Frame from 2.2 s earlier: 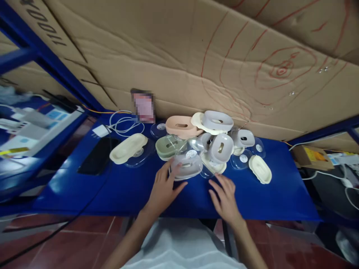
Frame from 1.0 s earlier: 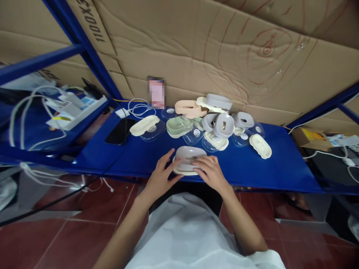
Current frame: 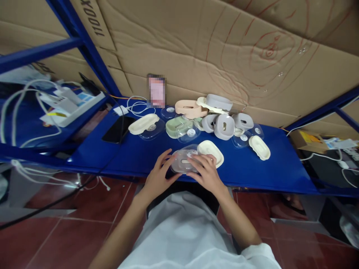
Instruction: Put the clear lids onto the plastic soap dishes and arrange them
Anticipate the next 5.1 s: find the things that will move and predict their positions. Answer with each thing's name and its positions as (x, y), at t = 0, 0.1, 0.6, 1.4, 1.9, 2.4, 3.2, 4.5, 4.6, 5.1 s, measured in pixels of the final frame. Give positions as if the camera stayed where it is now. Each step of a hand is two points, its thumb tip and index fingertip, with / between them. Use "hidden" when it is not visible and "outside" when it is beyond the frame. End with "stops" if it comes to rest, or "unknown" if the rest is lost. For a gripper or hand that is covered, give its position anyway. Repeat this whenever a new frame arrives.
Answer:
grey slotted soap dish: (185, 161) (184, 161) (186, 161) (187, 161) (221, 154) (277, 153) stops
grey slotted soap dish: (224, 127) (224, 127) (224, 127) (224, 127) (224, 127) (224, 127) (223, 133) (191, 157) (191, 158) (165, 162)
clear lid with sticker: (186, 159) (186, 158) (188, 158) (187, 159) (222, 153) (277, 152) stops
cream soap dish tray: (211, 152) (211, 152) (211, 152) (211, 152) (211, 152) (211, 152) (193, 160) hidden hidden hidden
left hand: (178, 172)/(178, 156) (178, 172)/(178, 156) (179, 172)/(177, 155) (178, 171)/(177, 156) (183, 172)/(185, 154) (180, 152)/(184, 139) (183, 169)/(184, 167) (182, 166)/(186, 161) (183, 166)/(186, 162) (158, 175)/(160, 169)
right hand: (188, 174)/(186, 160) (184, 177)/(181, 163) (197, 168)/(198, 157) (193, 174)/(192, 158) (223, 167)/(229, 155) (268, 158)/(288, 155) (222, 148)/(221, 139) (235, 172)/(225, 162) (233, 168)/(225, 158) (187, 143)/(183, 125)

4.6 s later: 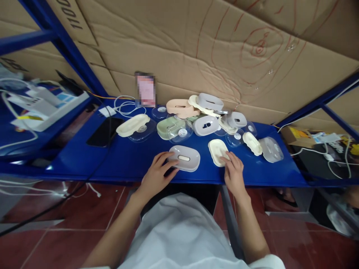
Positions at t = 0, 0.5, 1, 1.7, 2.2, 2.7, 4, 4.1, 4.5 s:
grey slotted soap dish: (185, 158) (157, 165) (182, 160) (182, 164) (181, 165) (181, 164) (188, 163) (201, 156) (274, 123)
clear lid with sticker: (181, 134) (179, 134) (184, 158) (184, 162) (183, 163) (183, 163) (188, 161) (202, 154) (274, 122)
left hand: (177, 167)/(180, 163) (150, 178)/(152, 172) (177, 170)/(178, 154) (177, 174)/(176, 156) (178, 175)/(176, 156) (177, 175)/(178, 158) (177, 174)/(178, 158) (176, 172)/(176, 154) (203, 175)/(210, 166)
right hand: (228, 166)/(219, 157) (181, 144)/(175, 125) (189, 171)/(182, 158) (186, 177)/(179, 163) (187, 175)/(178, 162) (188, 176)/(179, 162) (195, 177)/(195, 161) (208, 169)/(213, 153) (268, 126)/(284, 122)

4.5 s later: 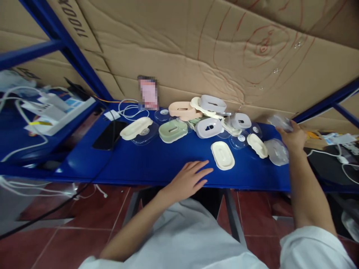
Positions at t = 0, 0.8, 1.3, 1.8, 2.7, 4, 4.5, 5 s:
grey slotted soap dish: (280, 123) (269, 131) stops
grey slotted soap dish: (209, 128) (209, 128) (209, 128) (209, 128) (209, 128) (209, 128) (208, 129) (193, 151)
clear lid with sticker: (280, 122) (270, 129) stops
clear lid with sticker: (145, 134) (146, 134) (147, 150) (137, 153) (137, 153) (174, 152) (142, 153) (141, 154)
cream soap dish tray: (223, 155) (196, 159) (193, 162) (197, 158) (198, 158) (211, 156) stops
cream soap dish tray: hidden hidden hidden hidden (183, 140) (180, 157) (178, 159) (178, 163)
left hand: (205, 178)/(213, 169) (158, 152)/(156, 138) (149, 162)/(148, 155) (169, 145)/(166, 133) (177, 152)/(179, 148) (172, 165)/(174, 154) (145, 166)/(148, 157) (172, 172)/(173, 160)
right hand: (274, 126)/(291, 122) (190, 181)/(188, 164) (199, 175)/(186, 172) (196, 173)/(191, 165) (198, 172)/(191, 165) (198, 173)/(197, 156) (214, 139)/(209, 130) (197, 166)/(191, 157)

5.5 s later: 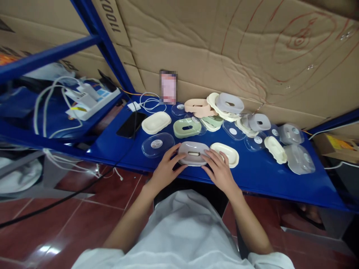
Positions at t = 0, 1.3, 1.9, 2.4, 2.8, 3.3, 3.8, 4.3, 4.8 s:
grey slotted soap dish: (194, 154) (194, 155) (192, 155) (192, 154) (193, 156) (193, 157) (193, 156) (193, 156) (234, 160)
clear lid with sticker: (197, 127) (199, 127) (195, 126) (192, 151) (192, 153) (193, 155) (192, 154) (193, 154) (236, 158)
left hand: (185, 164)/(187, 156) (185, 165)/(187, 158) (185, 164)/(185, 157) (184, 163)/(183, 150) (185, 165)/(183, 155) (185, 165)/(184, 154) (185, 165)/(182, 155) (185, 165)/(182, 155) (172, 159)/(172, 145)
right hand: (203, 166)/(200, 155) (198, 133)/(204, 122) (201, 133)/(201, 125) (202, 168)/(198, 153) (198, 169)/(196, 154) (201, 168)/(198, 153) (199, 168)/(196, 154) (200, 168)/(196, 154) (237, 177)/(243, 164)

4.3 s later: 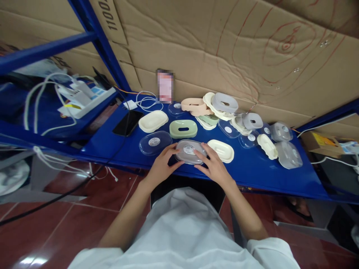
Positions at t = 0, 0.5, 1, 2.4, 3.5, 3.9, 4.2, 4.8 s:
grey slotted soap dish: (191, 152) (229, 156) (262, 160) stops
green slotted soap dish: (183, 129) (183, 129) (183, 129) (204, 152) (202, 153) (202, 153) (203, 154) (322, 179)
clear lid with sticker: (190, 150) (231, 154) (263, 159) stops
clear lid with sticker: (155, 143) (155, 141) (159, 142) (155, 140) (202, 151) (202, 151) (203, 152) (323, 178)
left hand: (182, 161)/(180, 152) (170, 156)/(170, 143) (164, 153)/(165, 143) (167, 150)/(168, 140) (196, 164)/(203, 155) (196, 165)/(203, 157) (195, 167)/(199, 153) (198, 165)/(199, 158)
right hand: (197, 165)/(193, 151) (232, 172)/(238, 159) (232, 165)/(234, 152) (213, 165)/(209, 154) (211, 165)/(210, 150) (210, 166)/(212, 150) (207, 167)/(209, 148) (302, 177)/(338, 187)

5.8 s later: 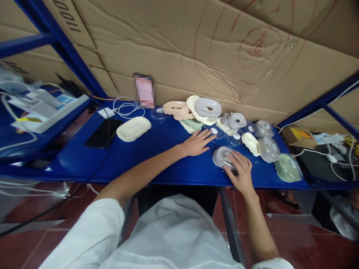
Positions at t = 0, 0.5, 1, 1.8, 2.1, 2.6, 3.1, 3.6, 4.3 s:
grey slotted soap dish: (225, 158) (196, 156) (187, 156) stops
clear lid with sticker: (226, 157) (198, 155) (189, 154) (187, 152) stops
left hand: (208, 147)/(216, 136) (196, 162)/(201, 149) (182, 164)/(183, 148) (180, 164)/(180, 149) (180, 166)/(180, 151) (181, 167)/(180, 152) (180, 164)/(180, 151) stops
right hand: (226, 167)/(227, 157) (208, 149)/(205, 139) (200, 161)/(201, 146) (196, 162)/(193, 150) (193, 166)/(191, 152) stops

